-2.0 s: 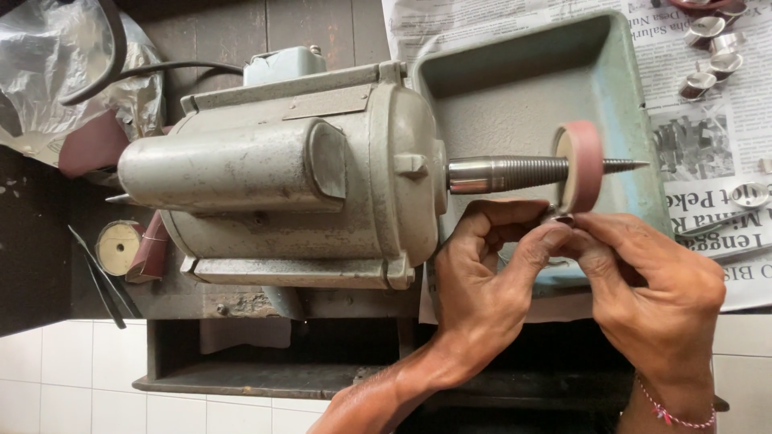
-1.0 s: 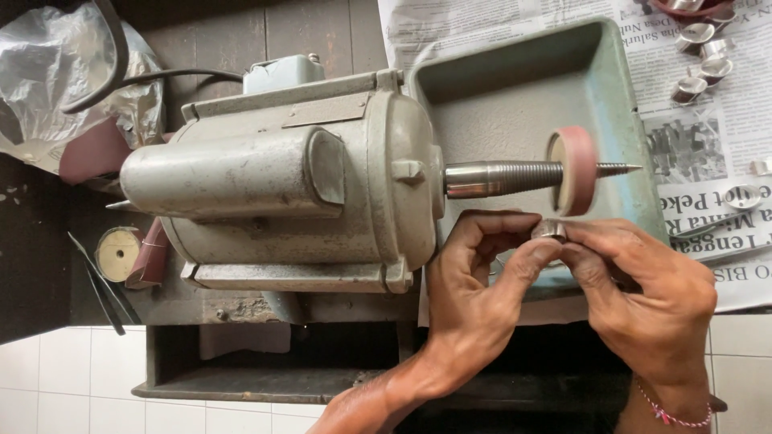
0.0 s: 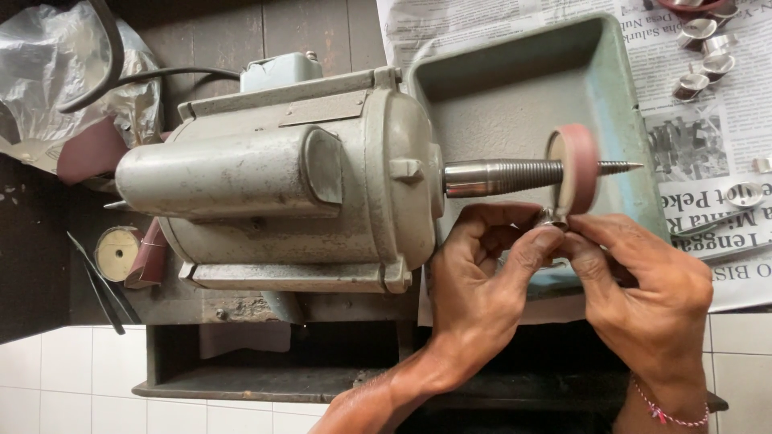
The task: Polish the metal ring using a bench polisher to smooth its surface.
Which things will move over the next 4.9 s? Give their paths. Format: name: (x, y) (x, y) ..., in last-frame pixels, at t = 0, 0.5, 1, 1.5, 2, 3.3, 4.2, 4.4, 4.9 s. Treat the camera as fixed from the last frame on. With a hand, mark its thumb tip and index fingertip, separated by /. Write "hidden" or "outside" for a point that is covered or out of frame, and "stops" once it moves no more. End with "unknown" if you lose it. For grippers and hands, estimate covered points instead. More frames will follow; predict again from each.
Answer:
silver metal ring: (551, 221) (546, 216) (545, 212) (555, 230) (569, 244) (549, 226) (543, 212) stops
left hand: (550, 234)/(534, 212) (547, 227)/(534, 211) (547, 222)/(532, 209) (552, 245)/(543, 222) (562, 256)/(555, 228) (546, 239)/(538, 215) (537, 222)/(529, 208) (537, 222)/(527, 206) (545, 216)/(532, 206)
right hand: (571, 233)/(568, 223) (572, 230)/(568, 223) (574, 229)/(564, 220) (567, 237)/(570, 232) (584, 243)/(587, 235) (568, 229)/(570, 231) (563, 222)/(560, 224) (563, 220)/(563, 220) (564, 214)/(555, 223)

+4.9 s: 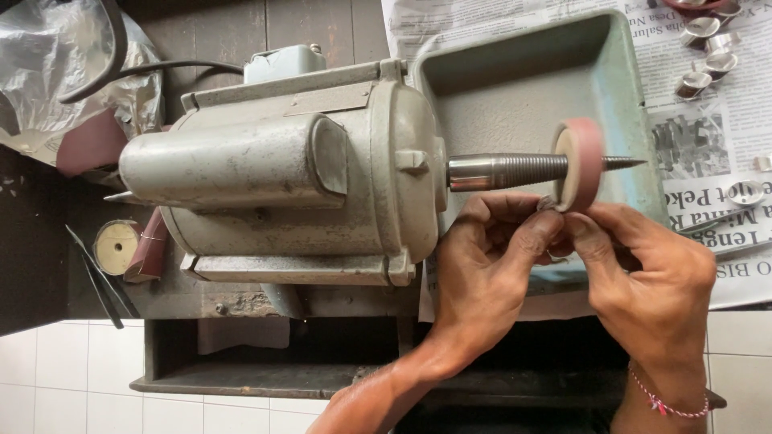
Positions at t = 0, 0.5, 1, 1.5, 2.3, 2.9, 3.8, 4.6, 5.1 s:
silver metal ring: (551, 207) (551, 215) (550, 213) (551, 208) (552, 215) (566, 239) (553, 215) stops
left hand: (553, 218)/(539, 208) (543, 230)/(534, 211) (545, 227)/(536, 211) (548, 221)/(533, 209) (547, 229)/(535, 214) (564, 255)/(557, 224) (552, 222)/(540, 214) (555, 229)/(546, 219) (557, 227)/(551, 222)
right hand: (571, 216)/(561, 224) (566, 223)/(562, 226) (571, 222)/(569, 220) (568, 217)/(566, 215) (571, 223)/(566, 221) (582, 244)/(582, 236) (573, 225)/(572, 225) (574, 232)/(572, 227) (571, 234)/(568, 226)

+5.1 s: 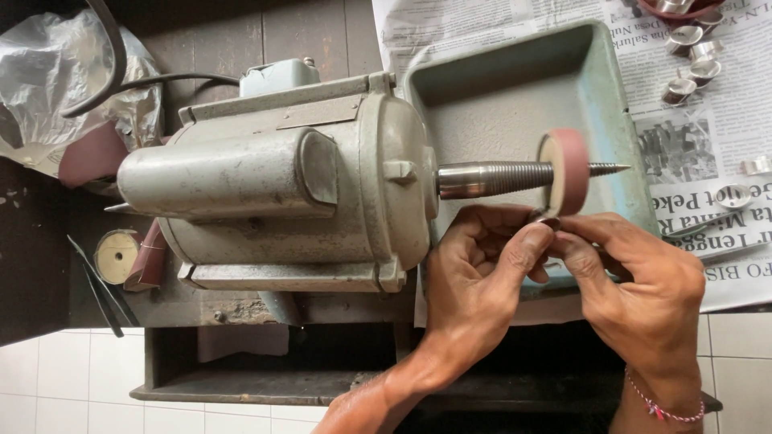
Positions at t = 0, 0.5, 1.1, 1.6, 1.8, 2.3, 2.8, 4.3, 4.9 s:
silver metal ring: (544, 221) (539, 215) (544, 223) (539, 211) (548, 227) (567, 252) (567, 243) (562, 233) (545, 215)
left hand: (543, 228)/(539, 223) (540, 223)/(534, 216) (539, 233)/(530, 223) (537, 218)/(530, 210) (549, 246)/(530, 232) (568, 273)/(554, 253) (563, 259)/(561, 229) (556, 246)/(556, 226) (540, 226)/(538, 213)
right hand: (559, 234)/(557, 227) (561, 229)/(557, 224) (563, 231)/(556, 232) (558, 222)/(558, 227) (570, 231)/(553, 224) (590, 244)/(578, 237) (587, 256)/(591, 244) (583, 232)/(581, 232) (570, 222)/(570, 222)

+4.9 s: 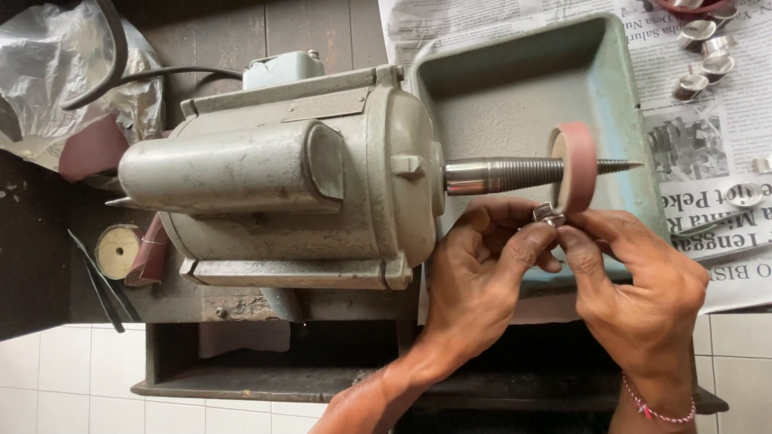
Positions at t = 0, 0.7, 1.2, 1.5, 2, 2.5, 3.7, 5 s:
left hand: (544, 227)/(541, 214) (548, 218)/(541, 209) (543, 227)/(541, 214) (550, 243)/(544, 226) (550, 242)/(545, 235) (549, 240)/(541, 211) (546, 228)/(536, 203) (545, 225)/(541, 205)

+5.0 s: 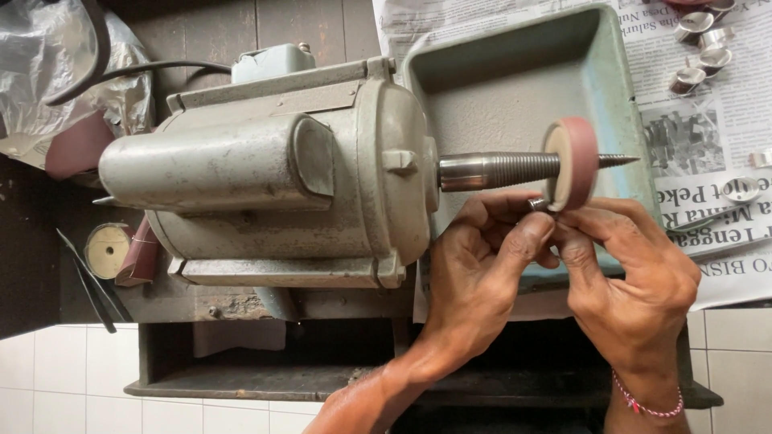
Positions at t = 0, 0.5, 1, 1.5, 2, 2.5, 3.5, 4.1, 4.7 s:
silver metal ring: (539, 206) (541, 211) (541, 208) (540, 206) (541, 209) (541, 207) (540, 210) (554, 229) (546, 215)
left hand: (543, 221)/(539, 200) (541, 230)/(537, 193) (543, 224)/(545, 199) (543, 219)/(544, 200) (541, 222)/(537, 191) (541, 221)/(547, 198) (544, 225)/(537, 205) (554, 248)/(533, 218) (542, 227)/(544, 200)

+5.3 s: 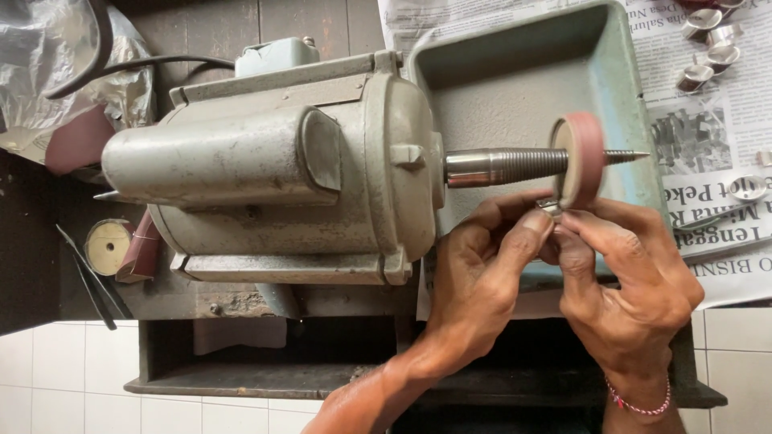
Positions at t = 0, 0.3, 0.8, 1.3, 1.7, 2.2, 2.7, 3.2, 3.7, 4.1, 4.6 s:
silver metal ring: (549, 207) (548, 206) (547, 207) (548, 213) (546, 209) (545, 206) (545, 208) (546, 204) (560, 238) (566, 243) (551, 229)
left hand: (540, 216)/(553, 199) (541, 215)/(553, 201) (543, 216)/(551, 202) (541, 225)/(537, 209) (539, 221)/(536, 208) (539, 214)/(536, 207) (539, 217)/(538, 209) (546, 212)/(541, 206) (562, 260)/(549, 239) (565, 264)/(553, 242) (554, 249)/(543, 238)
right hand: (569, 222)/(565, 214) (566, 221)/(568, 213) (570, 216)/(570, 216) (576, 215)/(572, 221) (575, 217)/(568, 223) (572, 215)/(568, 223) (573, 218)/(566, 224) (572, 215)/(564, 218) (588, 229)/(573, 228) (595, 233)/(579, 227) (567, 238)/(572, 233)

